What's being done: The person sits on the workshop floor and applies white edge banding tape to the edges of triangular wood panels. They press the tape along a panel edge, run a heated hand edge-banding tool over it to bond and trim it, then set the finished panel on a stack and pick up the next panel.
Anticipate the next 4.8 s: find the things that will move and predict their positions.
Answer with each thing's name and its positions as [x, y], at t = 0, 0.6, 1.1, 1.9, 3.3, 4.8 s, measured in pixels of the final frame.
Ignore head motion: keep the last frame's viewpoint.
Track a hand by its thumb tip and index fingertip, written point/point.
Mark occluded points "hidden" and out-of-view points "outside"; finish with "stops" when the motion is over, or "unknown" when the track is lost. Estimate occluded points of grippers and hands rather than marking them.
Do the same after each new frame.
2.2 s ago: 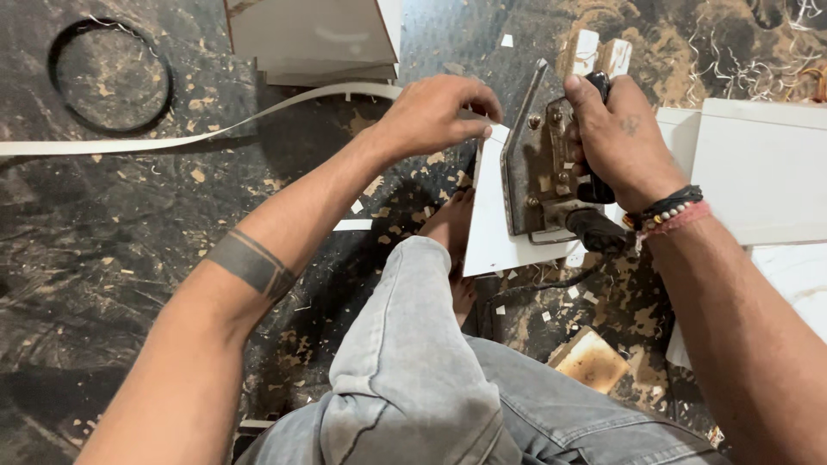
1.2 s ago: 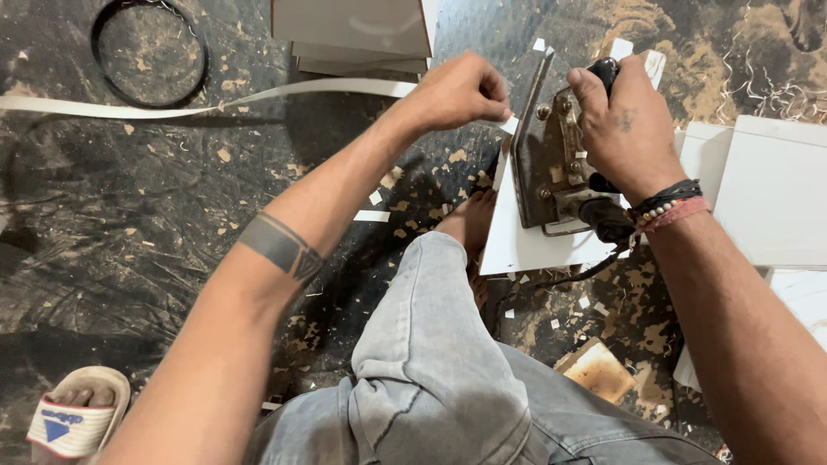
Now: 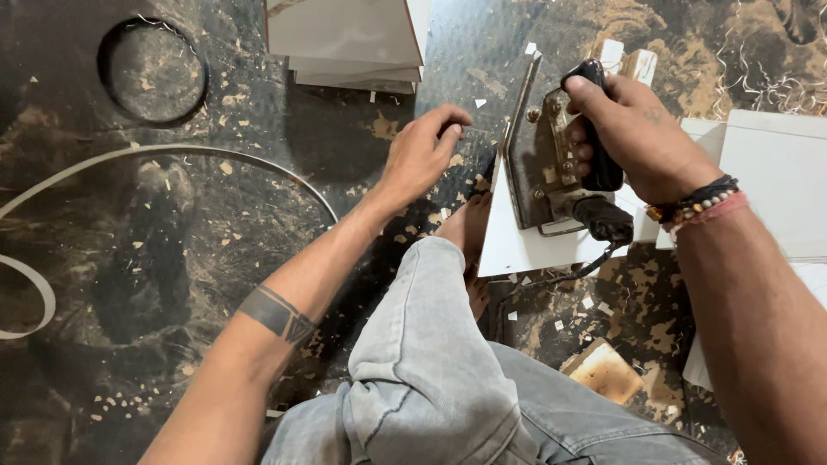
metal clothes iron with black handle: [556, 155] [567, 161] [637, 191] [611, 382] [625, 367] [625, 367]
tapered white laminated wooden box with red marks: [519, 217] [518, 216] [547, 211] [537, 220] [543, 222] [546, 218]
left hand: [458, 126]/[467, 118] [508, 123]/[510, 121] [509, 126]/[511, 121] [521, 161]/[532, 150] [628, 163]/[614, 156] [514, 148]/[517, 134]
right hand: [572, 83]/[572, 109] [579, 96]/[582, 117] [659, 137]/[654, 156] [613, 366]/[610, 362] [617, 199]/[625, 187] [614, 202]/[620, 193]

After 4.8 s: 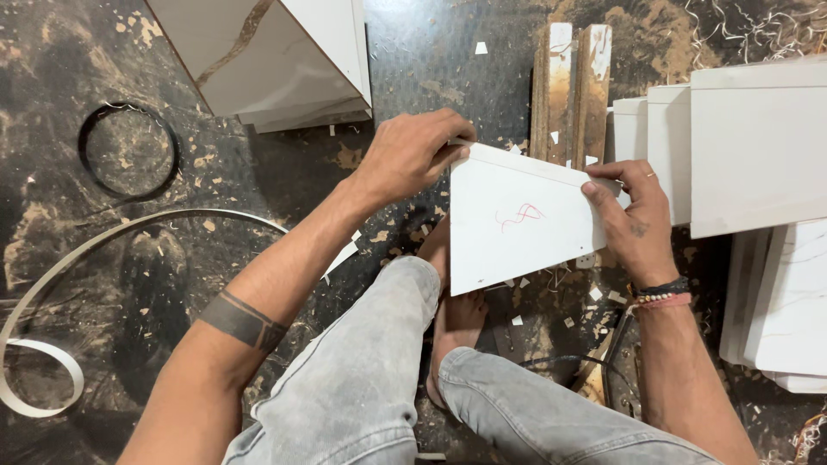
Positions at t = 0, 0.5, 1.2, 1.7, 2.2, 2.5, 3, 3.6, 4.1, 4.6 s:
left hand: [466, 152]/[467, 137] [473, 149]/[476, 141] [470, 145]/[467, 145] [470, 144]/[466, 145] [469, 141]/[466, 141] [471, 141]/[468, 140] [467, 143]/[461, 143] [485, 143]/[491, 129] [487, 108]/[464, 119] [480, 99]/[463, 116]
right hand: [587, 186]/[593, 174] [520, 126]/[532, 134] [600, 144]/[579, 170] [613, 175]/[607, 176] [608, 179]/[613, 187] [603, 178]/[606, 183] [487, 110]/[497, 116] [570, 130]/[561, 149] [567, 128]/[567, 140] [563, 133]/[569, 130]

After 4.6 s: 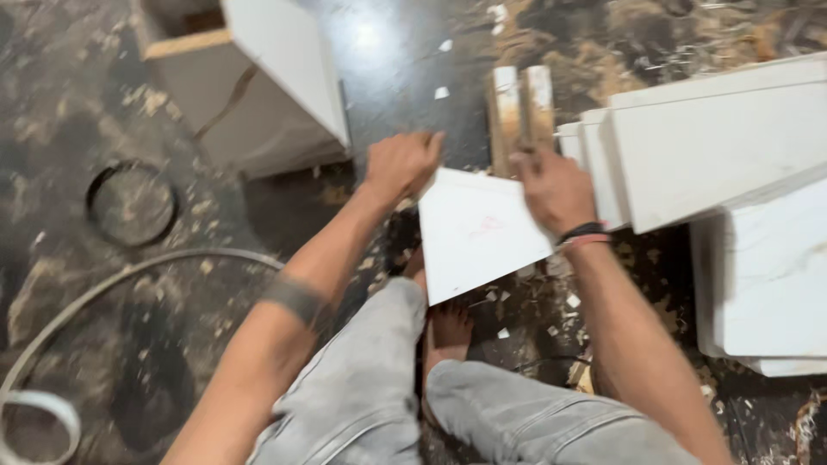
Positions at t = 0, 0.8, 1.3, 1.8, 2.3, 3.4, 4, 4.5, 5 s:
metal clothes iron with black handle: [629, 363] [629, 363] [629, 363] [629, 363] [629, 363] [612, 349] [595, 301] [550, 295] [561, 292]
long white edge banding tape: [123, 275] [123, 353] [198, 351] [490, 282] [416, 303] [393, 308] [387, 304] [374, 305] [373, 307]
left hand: [442, 134]/[431, 151] [293, 237]/[285, 228] [438, 286]/[478, 258] [416, 288]/[423, 268] [512, 269]/[523, 256] [513, 265]/[520, 261] [510, 264]/[521, 259] [507, 275]/[508, 269] [492, 281]/[490, 277]
right hand: [516, 155]/[524, 154] [568, 243]/[564, 239] [537, 268]/[541, 251] [555, 241]/[563, 221] [549, 246]/[560, 221] [627, 343]/[642, 352] [600, 229]/[626, 249] [557, 228]/[599, 242] [571, 226]/[603, 238]

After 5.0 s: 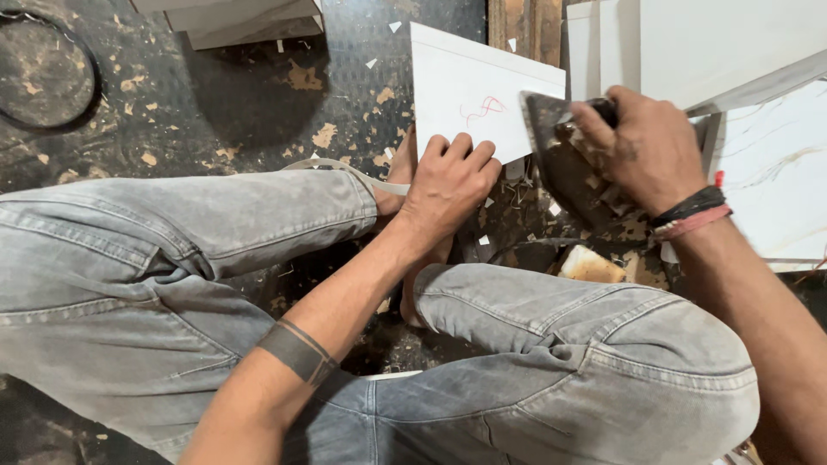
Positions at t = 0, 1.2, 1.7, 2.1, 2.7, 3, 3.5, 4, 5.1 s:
metal clothes iron with black handle: [579, 161] [538, 172] [571, 161] [506, 175] [473, 184] [464, 189] [455, 192] [462, 189] [597, 138]
long white edge banding tape: [362, 178] [339, 162] [337, 162] [338, 160] outside outside outside [338, 99] [338, 99]
left hand: [482, 175]/[480, 171] [444, 180]/[443, 175] [449, 185]/[441, 175] [450, 185]/[440, 170] [424, 180]/[419, 179] [423, 177]/[421, 177] [405, 184]/[407, 160] [410, 166]/[421, 154] [434, 178]/[429, 168]
right hand: [574, 113]/[602, 131] [530, 121]/[566, 134] [572, 101]/[604, 125] [499, 118]/[541, 132] [471, 124]/[513, 132] [463, 123]/[500, 130] [467, 128]/[498, 141] [470, 124]/[505, 131] [597, 83]/[627, 100]

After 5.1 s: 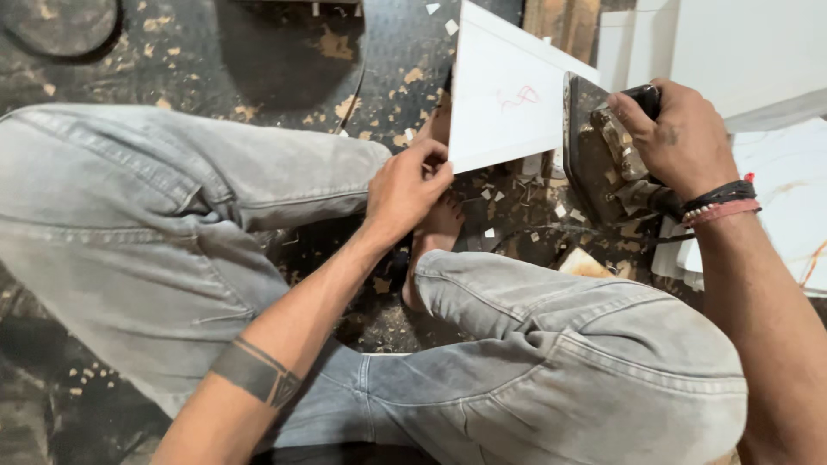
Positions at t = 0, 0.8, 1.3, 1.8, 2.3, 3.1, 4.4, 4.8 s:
metal clothes iron with black handle: [610, 149] [595, 266] [600, 264] [608, 261] [620, 257] stops
tapered white laminated wooden box with red marks: [517, 96] [559, 92] [545, 87] [542, 88] [528, 91] stops
left hand: [451, 166]/[446, 157] [490, 167]/[490, 156] [490, 165]/[487, 158] [474, 180]/[487, 160] [456, 190]/[479, 167] [458, 214]/[481, 158] [458, 163]/[453, 155] [460, 162]/[458, 149]
right hand: [615, 98]/[638, 119] [587, 252]/[604, 255] [528, 156]/[531, 144] [513, 144]/[519, 128] [539, 71]/[566, 40] [616, 42]/[629, 21] [593, 126]/[580, 127] [590, 133]/[604, 138]

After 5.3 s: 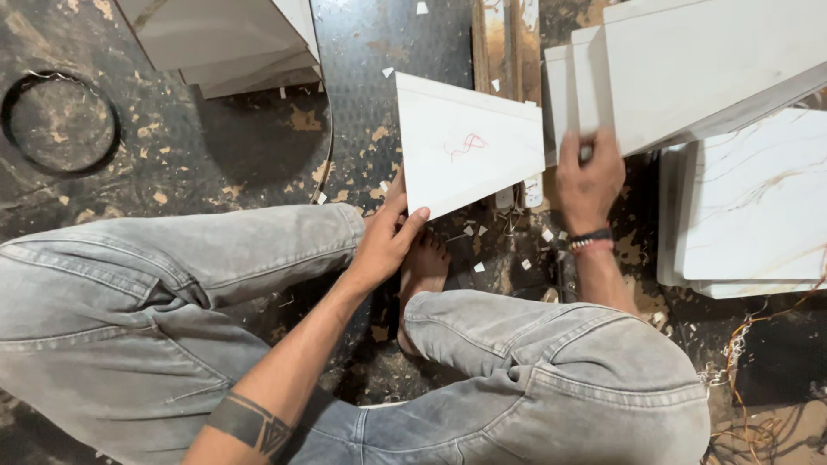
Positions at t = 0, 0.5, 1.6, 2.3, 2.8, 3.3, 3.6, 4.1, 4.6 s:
tapered white laminated wooden box with red marks: [465, 142] [462, 140] [461, 148] [494, 213] [495, 219] [506, 229] [495, 265] [510, 280] [526, 267]
left hand: [425, 211]/[423, 199] [417, 214]/[425, 211] [368, 181]/[392, 170] [356, 158]/[421, 148] [379, 177]/[431, 165] [368, 169]/[437, 161] [402, 189]/[443, 172] [437, 229]/[464, 235] [444, 222]/[469, 232]
right hand: [562, 134]/[569, 146] [404, 207]/[405, 145] [607, 128]/[590, 103] [636, 236]/[648, 180] [651, 202]/[648, 171] [656, 277]/[689, 99] [616, 338]/[639, 138] [609, 294]/[623, 140] [629, 263]/[625, 135]

